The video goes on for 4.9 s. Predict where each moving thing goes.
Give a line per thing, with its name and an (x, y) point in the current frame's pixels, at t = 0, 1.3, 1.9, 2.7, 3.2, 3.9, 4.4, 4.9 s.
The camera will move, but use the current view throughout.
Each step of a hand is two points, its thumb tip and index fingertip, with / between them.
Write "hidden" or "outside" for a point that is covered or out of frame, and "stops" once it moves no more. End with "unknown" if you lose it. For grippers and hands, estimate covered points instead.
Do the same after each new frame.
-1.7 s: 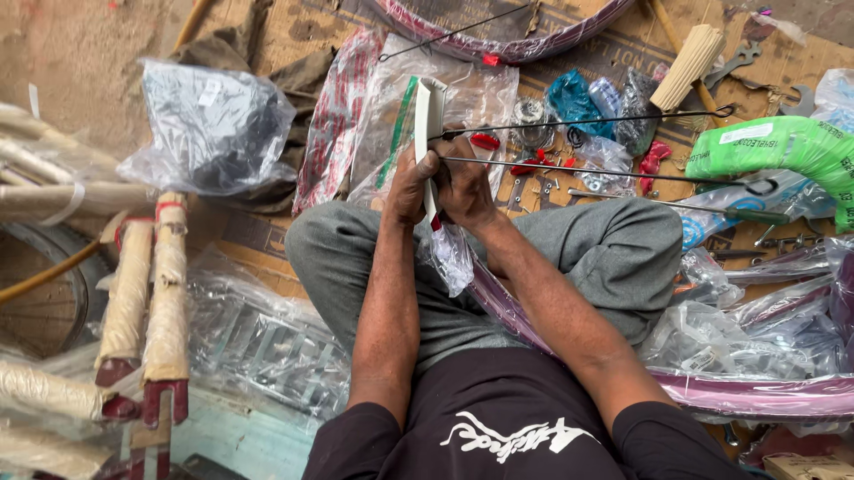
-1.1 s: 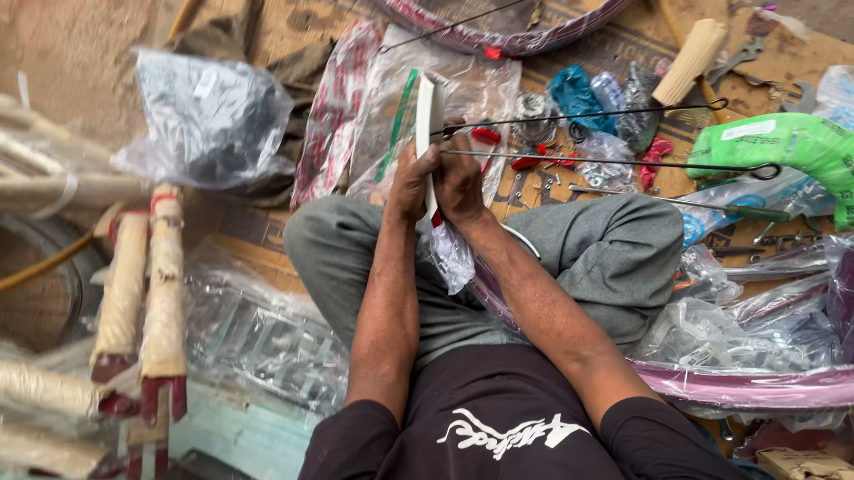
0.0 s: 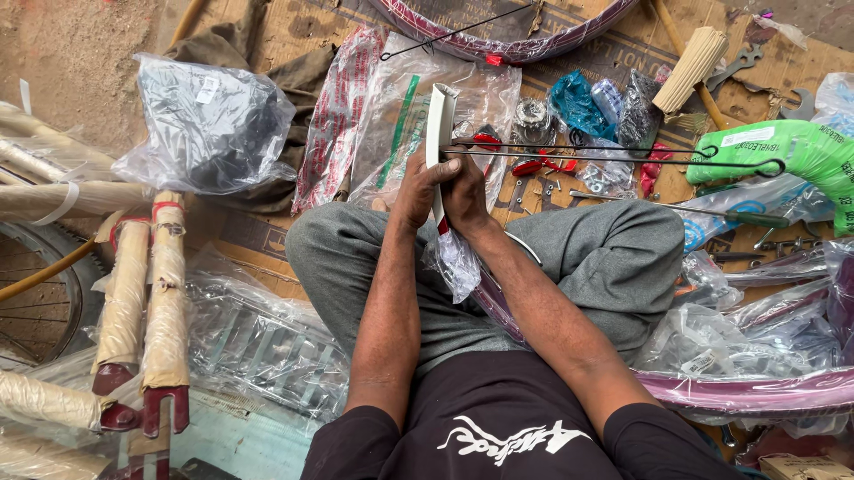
purple mudguard with white tip and wire stays: (507, 315) (549, 320) (626, 183) (640, 190) (622, 189) (608, 191) (596, 192) (595, 193)
silver pliers: (520, 243) (520, 243) (520, 243) (504, 251) (533, 244) (443, 226) (376, 192) (382, 197)
left hand: (456, 167)/(456, 146) (424, 151)/(399, 104) (411, 153)/(399, 136) (402, 152)/(403, 149) (410, 149)/(410, 145) (423, 141)/(419, 131) (428, 145)/(424, 130) (437, 159)/(437, 137)
right hand: (441, 163)/(443, 153) (473, 263)/(465, 260) (506, 143)/(499, 139) (490, 241)/(488, 215) (540, 226)/(532, 201) (505, 204)/(496, 159) (509, 196)/(489, 147) (488, 203)/(497, 155)

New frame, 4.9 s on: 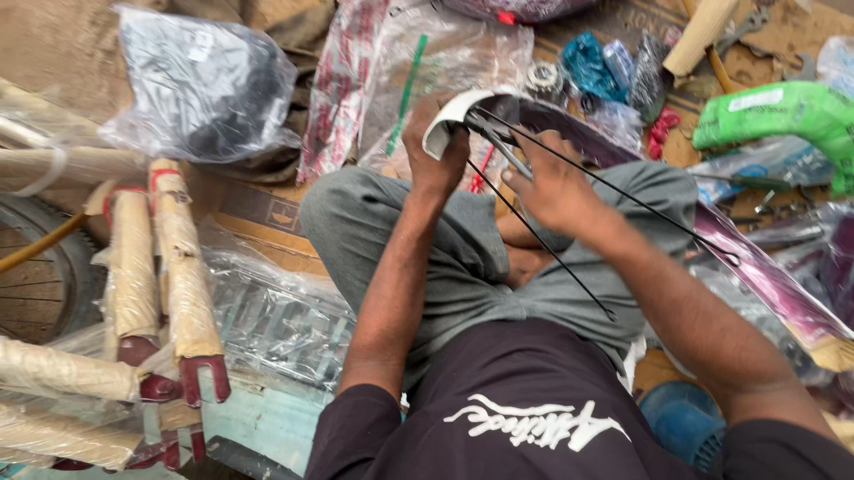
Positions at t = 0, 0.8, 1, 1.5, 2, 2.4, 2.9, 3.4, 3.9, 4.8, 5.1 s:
purple mudguard with white tip and wire stays: (618, 159) (621, 163) (622, 165) (620, 159) (621, 160) (620, 164) (623, 158) (619, 160) (627, 161) (626, 156) (640, 167)
silver pliers: (496, 137) (495, 144) (493, 142) (492, 140) (501, 142) (494, 140) (494, 137) (498, 150) (525, 133) (507, 110) (510, 127)
left hand: (455, 124)/(457, 100) (447, 120)/(451, 105) (448, 120)/(447, 109) (447, 123)/(447, 100) (450, 124)/(448, 107) (443, 121)/(442, 109) (449, 125)/(448, 107) (450, 123)/(445, 112) (448, 118)/(443, 110) (457, 118)/(447, 116) (456, 121)/(456, 107)
right hand: (504, 171)/(514, 121) (518, 176)/(516, 126) (513, 176)/(508, 124) (506, 180)/(504, 126) (520, 171)/(511, 119) (508, 186)/(500, 136) (506, 176)/(499, 124) (513, 188)/(497, 173) (522, 178)/(513, 151) (527, 151)/(515, 106) (520, 168)/(510, 124)

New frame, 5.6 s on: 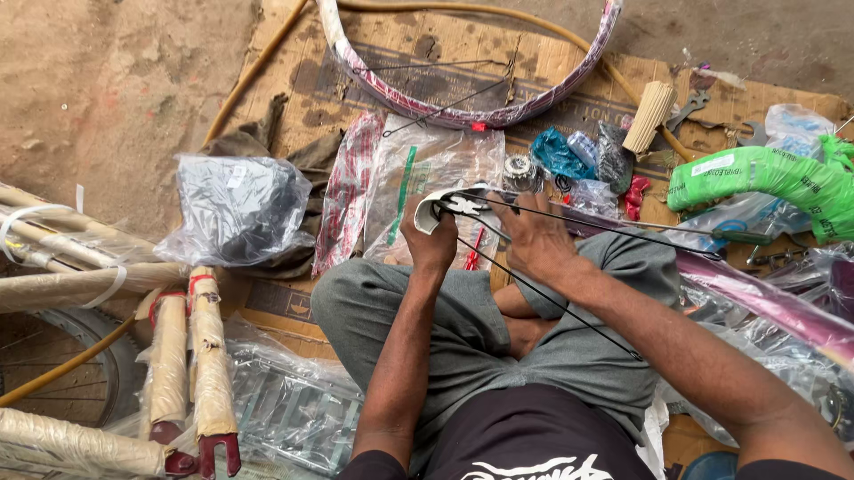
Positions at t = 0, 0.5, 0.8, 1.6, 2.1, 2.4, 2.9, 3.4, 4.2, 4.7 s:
purple mudguard with white tip and wire stays: (621, 236) (613, 216) (596, 218) (607, 232) (600, 223) (601, 223) (604, 223) stops
silver pliers: (478, 211) (484, 227) (489, 231) (479, 202) (504, 220) (516, 242) (506, 230) (500, 217) (482, 202) (487, 214)
left hand: (441, 210)/(438, 201) (448, 207)/(447, 192) (440, 198)/(437, 186) (444, 198)/(445, 188) (444, 198)/(440, 189) (439, 197)/(435, 186) (441, 198)/(436, 187) (439, 196)/(436, 185) (447, 197)/(448, 186) (448, 202)/(447, 193)
right hand: (513, 242)/(490, 199) (496, 266)/(481, 254) (509, 255)/(505, 246) (524, 236)/(496, 190) (532, 252)/(523, 252) (551, 284)/(529, 264) (532, 270)/(521, 262) (513, 251)/(507, 213) (520, 223)/(501, 194) (503, 240)/(501, 222)

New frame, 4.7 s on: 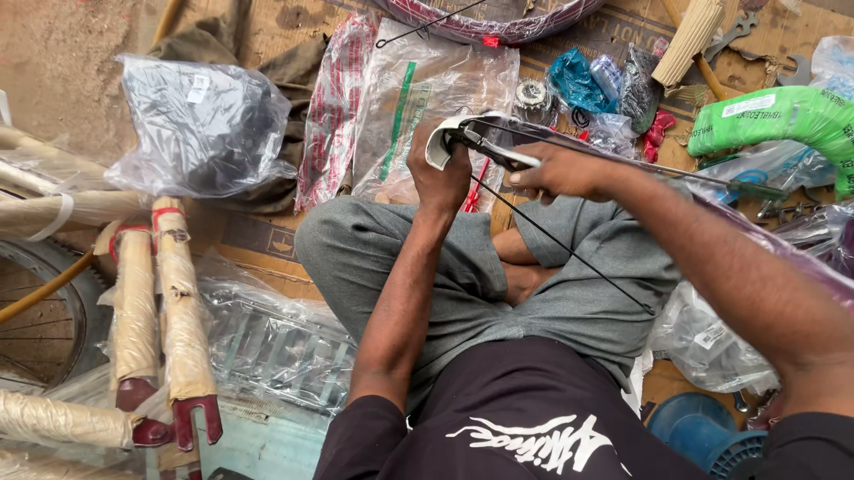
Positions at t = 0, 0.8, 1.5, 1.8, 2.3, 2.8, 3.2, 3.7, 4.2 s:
purple mudguard with white tip and wire stays: (634, 168) (644, 172) (637, 167) (659, 173) (627, 115) (533, 71) (515, 49) (522, 49) (533, 48)
silver pliers: (495, 151) (493, 141) (480, 144) (497, 232) stops
left hand: (455, 136)/(455, 124) (455, 133)/(457, 121) (447, 130)/(443, 109) (492, 114)/(483, 65) (327, 80)/(351, 59) (374, 147)/(405, 142) (390, 144)/(408, 138) (451, 150)/(453, 152) (449, 155)/(432, 142)
right hand: (513, 181)/(510, 160) (531, 177)/(507, 127) (512, 190)/(499, 148) (517, 234)/(509, 216) (515, 206)/(515, 191) (538, 115)/(500, 99) (558, 69)/(527, 78) (508, 135)/(526, 117) (515, 101)/(517, 98)

